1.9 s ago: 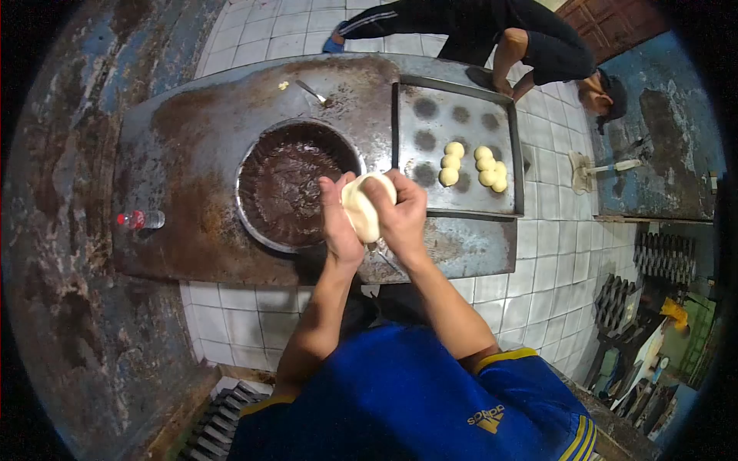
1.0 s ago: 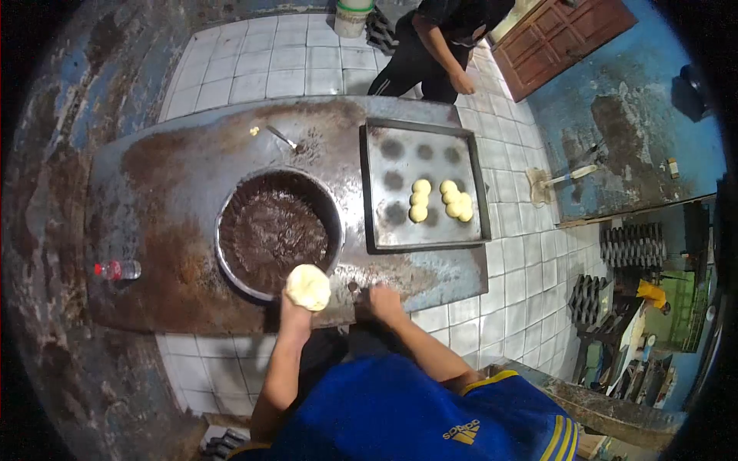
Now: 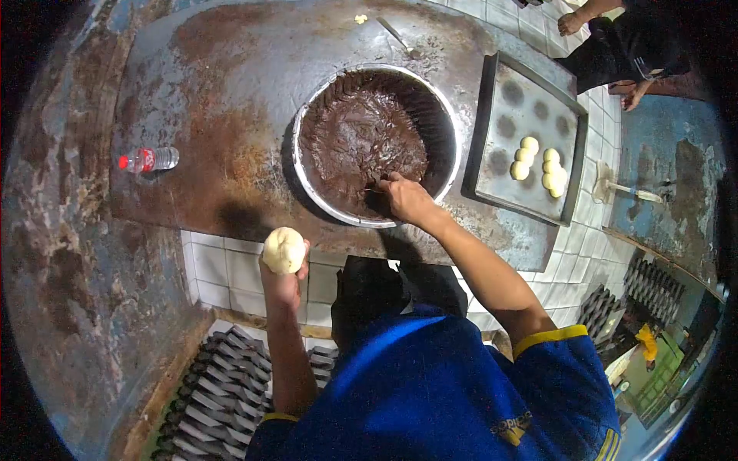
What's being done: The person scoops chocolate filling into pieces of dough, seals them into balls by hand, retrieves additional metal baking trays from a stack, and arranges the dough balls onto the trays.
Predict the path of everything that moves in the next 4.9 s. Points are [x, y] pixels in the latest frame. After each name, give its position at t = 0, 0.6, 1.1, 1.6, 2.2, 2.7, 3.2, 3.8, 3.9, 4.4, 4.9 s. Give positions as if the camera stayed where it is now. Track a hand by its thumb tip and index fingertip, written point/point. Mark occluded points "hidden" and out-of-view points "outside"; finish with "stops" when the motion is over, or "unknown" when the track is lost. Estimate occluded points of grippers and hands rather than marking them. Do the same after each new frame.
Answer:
metal spoon: [376, 188] [370, 194] [342, 232] [400, 253] hidden hidden hidden hidden hidden hidden hidden
pale dough ball: [284, 250] [288, 249] [326, 235] [349, 229] [411, 289] [477, 328] [435, 346] [365, 350] [362, 341] [393, 337] [552, 356]
left hand: [302, 245]/[295, 238] [313, 252]/[298, 236] [349, 247]/[328, 222] [377, 253]/[368, 232] [434, 318]/[435, 296] [494, 372]/[504, 339] [435, 384]/[461, 355] [374, 419]/[391, 378] [376, 416]/[389, 379] [391, 432]/[392, 395] [589, 423]/[616, 407]
right hand: [393, 194]/[381, 184] [387, 197]/[378, 187] [374, 243]/[357, 235] [436, 280]/[427, 263] [475, 300]/[473, 253] [503, 356]/[504, 340] [447, 428]/[472, 414] [394, 426]/[401, 403] [393, 437]/[408, 413] [411, 401]/[412, 376] [564, 409]/[591, 358]

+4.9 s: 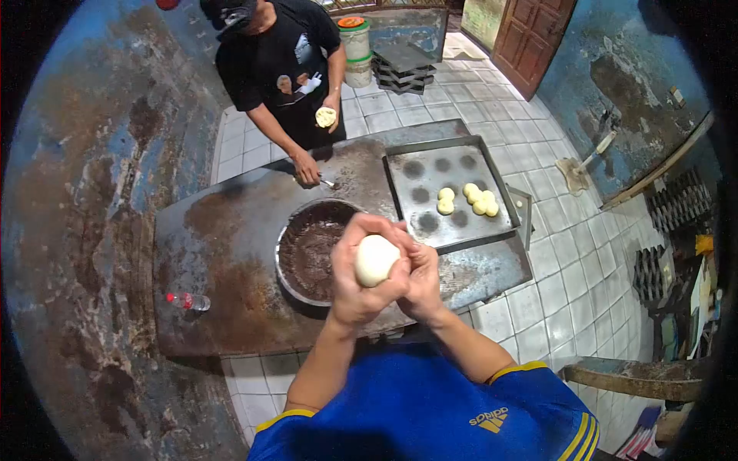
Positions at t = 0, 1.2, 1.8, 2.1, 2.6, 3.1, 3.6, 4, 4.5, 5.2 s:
metal spoon: hidden [422, 282] [422, 282] [422, 282] [422, 282] [408, 287] [392, 292] [333, 272] [337, 286] [290, 276]
pale dough ball: [376, 260] [423, 226] stops
pale dough ball: [445, 206] [445, 206] [447, 202] [439, 215] [410, 203] [362, 259] [285, 295] [273, 309] [265, 314] [284, 288]
left hand: [406, 266]/[391, 232] [409, 301]/[374, 284] [419, 288]/[394, 276] [417, 225]/[413, 222] [381, 188]/[400, 187] [382, 277]/[370, 249] [286, 295]/[288, 288] [281, 309]/[275, 300] [283, 315]/[268, 307] [295, 291]/[288, 280]
right hand: [380, 271]/[375, 236] [423, 231]/[418, 210] [450, 209]/[446, 205] [444, 211]/[436, 214] [405, 185]/[404, 194] [342, 226]/[354, 227] [400, 293]/[396, 284] [345, 274]/[335, 268] [346, 282]/[347, 279] [320, 288]/[297, 277]

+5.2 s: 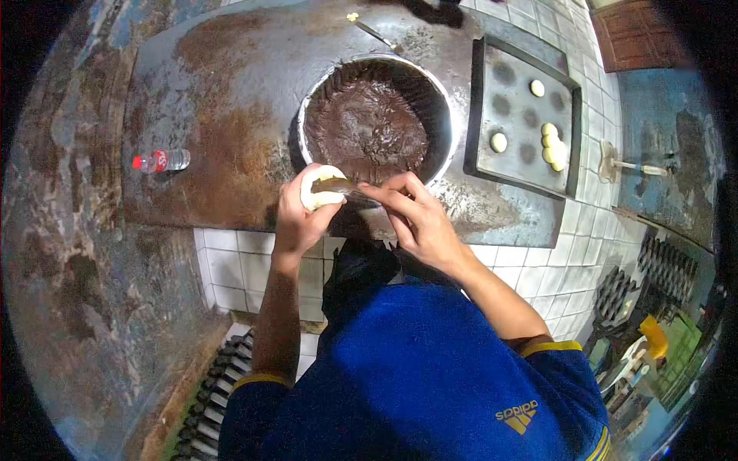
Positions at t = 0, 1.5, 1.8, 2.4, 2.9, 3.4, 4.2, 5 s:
pale dough ball: [322, 188] [393, 218] [401, 212] [450, 196] [580, 198] [597, 200] [503, 101] [504, 104]
left hand: [341, 198]/[333, 177] [393, 211]/[405, 194] [403, 227]/[409, 195] [458, 189]/[468, 172] [622, 220]/[627, 197] [624, 205]/[628, 175] [495, 172]/[485, 143] [517, 180]/[515, 158]
right hand: [393, 217]/[364, 193] [395, 257]/[397, 195] [422, 229]/[423, 212] [480, 211]/[477, 187] [588, 201]/[585, 177] [604, 219]/[599, 207] [505, 110]/[505, 92] [532, 97]/[524, 94]

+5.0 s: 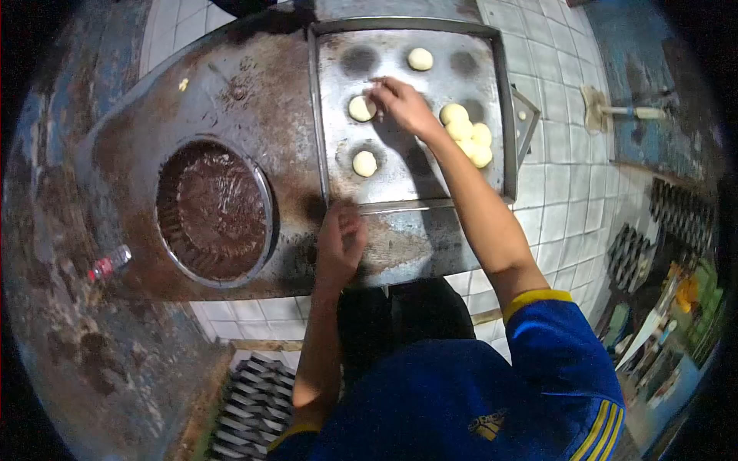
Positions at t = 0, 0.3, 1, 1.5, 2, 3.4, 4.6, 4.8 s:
metal spoon: hidden [333, 281] [333, 281] [333, 281] [333, 281] [333, 281] [323, 269] [317, 279]
pale dough ball: [364, 164] [366, 165] [352, 184] [366, 164] stops
pale dough ball: [466, 150] [466, 150] [466, 150] [466, 150] [466, 150] [249, 250] [183, 309] [187, 311]
left hand: [362, 231]/[351, 201] [373, 176]/[369, 148] [368, 191]/[359, 158] [327, 272]/[314, 256] [325, 275]/[316, 258] [146, 295]/[168, 283] [183, 321]/[172, 311] [184, 320]/[172, 311]
right hand: [376, 90]/[374, 86] [387, 161]/[384, 158] [362, 177]/[359, 144] [363, 133]/[351, 118] [386, 139]/[385, 115] [171, 296]/[182, 291] [313, 283]/[324, 277] [308, 294]/[312, 287]

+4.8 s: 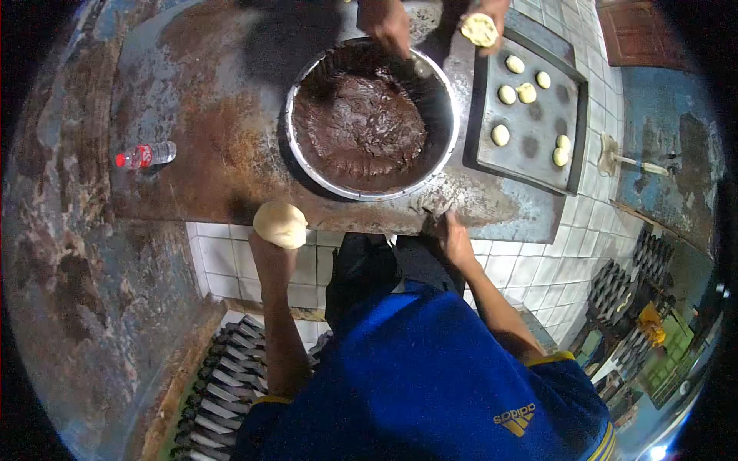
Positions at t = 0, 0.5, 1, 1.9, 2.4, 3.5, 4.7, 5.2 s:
metal spoon: [439, 218] [349, 151] [341, 167] [347, 164] [340, 164] [456, 206] hidden hidden
pale dough ball: [280, 225] [268, 214] [260, 210] [258, 210] [262, 210] [366, 181] [558, 198] [569, 180]
left hand: [297, 229]/[280, 215] [282, 219]/[262, 206] [278, 210]/[263, 201] [279, 212]/[256, 199] [284, 215]/[263, 200] [394, 201]/[387, 181] [580, 202]/[580, 183] [606, 185]/[592, 165]
right hand: [439, 227]/[445, 221] [367, 168]/[360, 146] [357, 175]/[344, 170] [357, 168]/[350, 153] [345, 169]/[338, 160] [461, 215]/[464, 205] [595, 215]/[595, 197] [602, 192]/[603, 167]

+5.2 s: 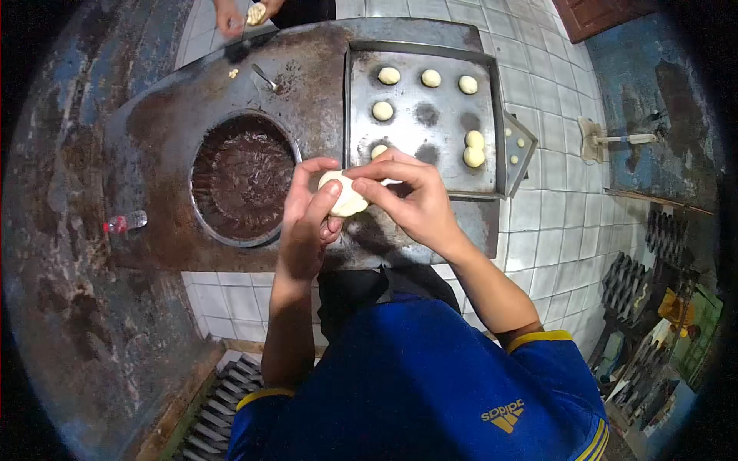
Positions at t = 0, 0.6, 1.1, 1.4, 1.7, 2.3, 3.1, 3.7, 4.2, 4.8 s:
metal spoon: hidden [417, 234] [417, 234] [417, 234] [417, 234] hidden hidden hidden hidden [287, 250]
pale dough ball: [344, 192] [367, 176] [423, 169] [436, 112] [432, 112] [426, 112] stops
pale dough ball: [474, 157] [474, 157] [474, 157] [474, 157] [474, 157] [477, 155] [444, 160] [344, 188] [251, 267] [221, 278]
left hand: [337, 185]/[335, 166] [411, 172]/[400, 140] [435, 170]/[423, 137] [428, 131]/[416, 94] [402, 170]/[380, 133] [475, 145]/[486, 134] [426, 134]/[440, 145] [282, 157]/[324, 160] [254, 262]/[250, 231] [217, 281]/[214, 270]
right hand: [359, 193]/[355, 161] [398, 190]/[379, 169] [430, 167]/[431, 135] [435, 115]/[436, 100] [410, 119]/[422, 92] [472, 150]/[489, 153] [449, 169]/[453, 148] [331, 169]/[335, 171] [196, 258]/[203, 251] [305, 261]/[307, 251]

